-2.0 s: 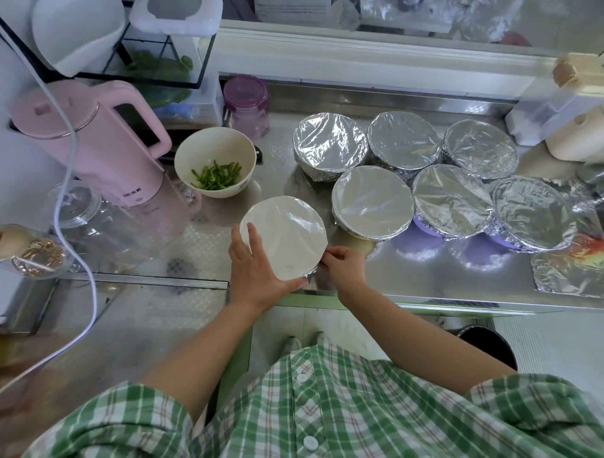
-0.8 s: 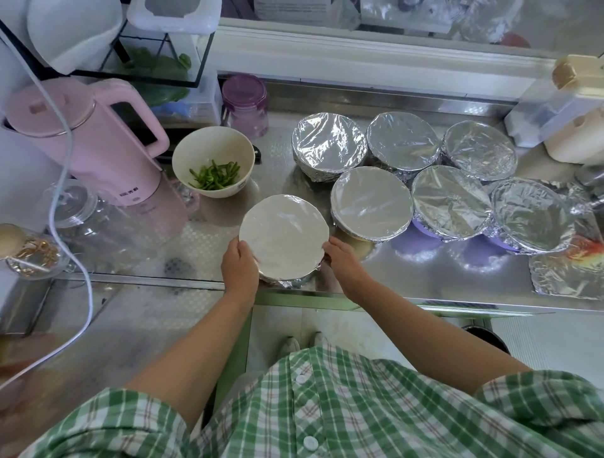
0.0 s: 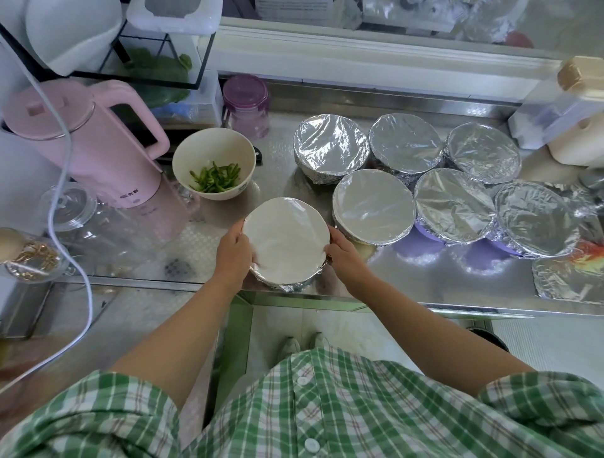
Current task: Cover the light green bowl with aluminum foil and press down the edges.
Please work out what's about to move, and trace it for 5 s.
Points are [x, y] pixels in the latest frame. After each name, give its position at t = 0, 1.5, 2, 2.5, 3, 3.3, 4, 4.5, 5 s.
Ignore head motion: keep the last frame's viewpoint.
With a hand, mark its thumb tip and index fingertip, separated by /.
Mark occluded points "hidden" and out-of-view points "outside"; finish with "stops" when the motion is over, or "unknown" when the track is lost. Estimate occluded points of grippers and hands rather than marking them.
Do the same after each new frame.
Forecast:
foil-covered light green bowl: [286, 242] [286, 255] [284, 256] [288, 255] [288, 257] [287, 257] [287, 257] stops
left hand: [242, 240]/[256, 219] [260, 213]/[272, 211] [241, 233]/[251, 225] [242, 237]/[254, 228] [242, 243]/[254, 248] [240, 248]/[254, 244] [243, 253]/[253, 246] [248, 258]/[251, 258] [245, 259]/[255, 258]
right hand: [326, 252]/[314, 229] [324, 242]/[309, 235] [324, 253]/[310, 245] [327, 251]/[311, 230] [323, 238]/[310, 231] [334, 277]/[316, 257] [331, 249]/[313, 253] [330, 254]/[315, 257] [332, 252]/[317, 253]

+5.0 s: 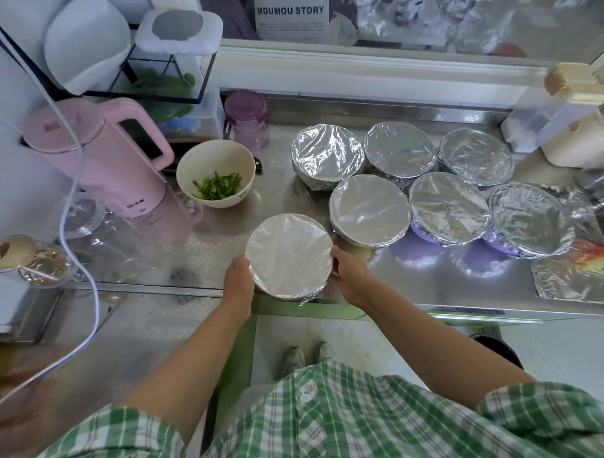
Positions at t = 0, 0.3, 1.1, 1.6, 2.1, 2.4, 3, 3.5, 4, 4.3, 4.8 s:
foil-covered light green bowl: [289, 257] [287, 257] [276, 265] [278, 259] [284, 257] [286, 257] [287, 255] stops
left hand: [246, 262]/[256, 262] [246, 262]/[250, 265] [231, 254]/[236, 261] [237, 274]/[247, 274] [240, 263]/[251, 259] [241, 272]/[252, 270] [246, 270]/[254, 252] [243, 266]/[257, 246] [241, 263]/[252, 249] [239, 262]/[247, 260] [248, 267]/[253, 258]
right hand: [329, 255]/[316, 256] [328, 253]/[314, 246] [304, 244]/[291, 239] [318, 265]/[317, 272] [323, 269]/[316, 270] [323, 272]/[317, 273] [322, 269]/[310, 267] [328, 261]/[319, 245] [327, 261]/[316, 244] [337, 268]/[334, 263] [322, 275]/[316, 274]

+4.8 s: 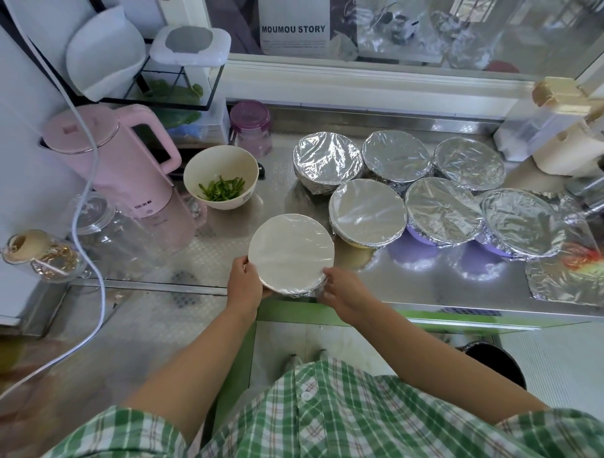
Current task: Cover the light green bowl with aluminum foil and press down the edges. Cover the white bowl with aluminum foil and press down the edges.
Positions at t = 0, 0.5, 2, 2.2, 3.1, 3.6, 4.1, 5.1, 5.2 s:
foil-covered light green bowl: [292, 255] [290, 242] [246, 182] stops
white bowl of green vegetables: [221, 178] [221, 178] [231, 265] [271, 264] [400, 289] [293, 264] [277, 254] stops
left hand: [250, 265]/[255, 256] [220, 214]/[221, 202] [187, 278]/[190, 257] [224, 261]/[234, 253] [369, 294]/[371, 284] [270, 288]/[268, 287] [344, 261]/[352, 261] [550, 308]/[557, 287] [546, 304]/[551, 289]
right hand: [321, 273]/[316, 273] [311, 260]/[306, 255] [259, 231]/[261, 243] [306, 264]/[294, 254] [443, 306]/[436, 289] [337, 274]/[333, 268] [394, 280]/[383, 274] outside outside

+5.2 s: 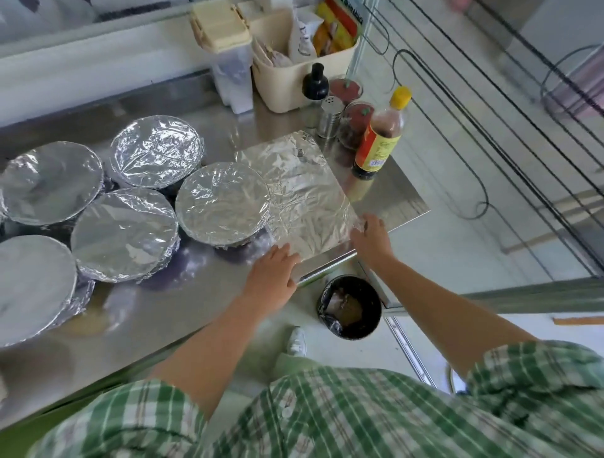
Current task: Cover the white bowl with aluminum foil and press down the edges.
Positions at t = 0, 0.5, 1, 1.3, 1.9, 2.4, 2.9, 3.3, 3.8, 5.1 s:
aluminum foil sheet: [302, 195] [298, 193] [297, 192] [322, 190] [264, 237] outside outside outside outside outside
left hand: [291, 271]/[297, 249] [291, 260]/[296, 249] [290, 257]/[293, 247] [301, 225]/[301, 237] [210, 253]/[210, 264] outside outside outside outside outside
right hand: [354, 232]/[361, 220] [335, 221]/[342, 228] [339, 202]/[340, 202] [372, 213]/[367, 213] [310, 257]/[310, 269] [36, 346]/[30, 360] outside outside outside outside

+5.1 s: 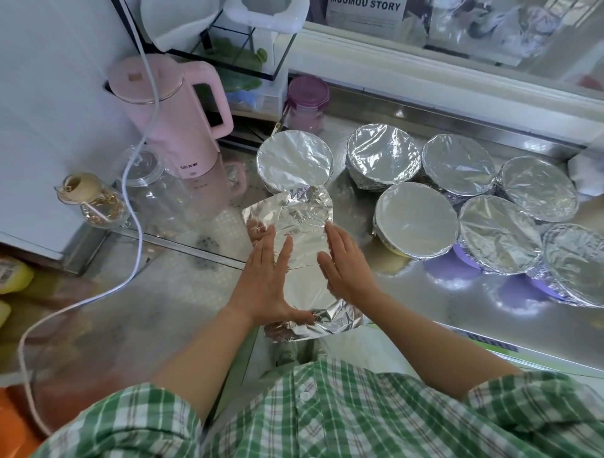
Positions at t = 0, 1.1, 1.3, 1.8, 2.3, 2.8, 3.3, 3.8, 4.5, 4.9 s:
white bowl of green vegetables: [294, 266] [294, 266] [294, 266] [305, 262] [306, 262] [308, 260] [303, 260] [304, 263] [303, 262] [310, 257]
aluminum foil sheet: [298, 264] [304, 262] [303, 263] [304, 263] [307, 262] [309, 261] [304, 259] [308, 263] [306, 259] [313, 256]
left hand: [316, 315]/[287, 235] [316, 266]/[281, 225] [317, 311]/[285, 235] [323, 313]/[285, 237] [327, 310]/[283, 236] [325, 314]/[282, 236] [330, 310]/[282, 240] [255, 272]/[249, 232] [322, 308]/[281, 236] [308, 295]/[271, 232]
right hand: [319, 250]/[327, 225] [325, 264]/[346, 239] [324, 262]/[344, 239] [315, 318]/[338, 234] [314, 304]/[351, 234] [322, 302]/[354, 232] [330, 252]/[335, 223] [356, 251]/[363, 271] [323, 248]/[327, 222] [343, 247]/[343, 249]

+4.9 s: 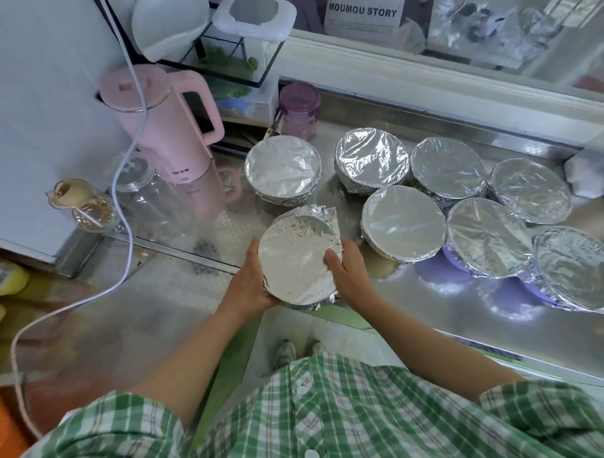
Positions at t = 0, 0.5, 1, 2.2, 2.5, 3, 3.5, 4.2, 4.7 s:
left hand: [293, 299]/[258, 236] [281, 300]/[251, 246] [325, 305]/[281, 235] [313, 302]/[278, 232] [313, 303]/[278, 232] [317, 311]/[280, 232] [317, 299]/[278, 234] [320, 285]/[277, 236] [310, 298]/[261, 234]
right hand: [328, 250]/[330, 252] [337, 252]/[343, 248] [323, 253]/[330, 226] [354, 311]/[353, 314] [353, 297]/[365, 276] [329, 294]/[334, 284] [330, 294]/[334, 287] [328, 290]/[324, 277] [331, 271]/[339, 263]

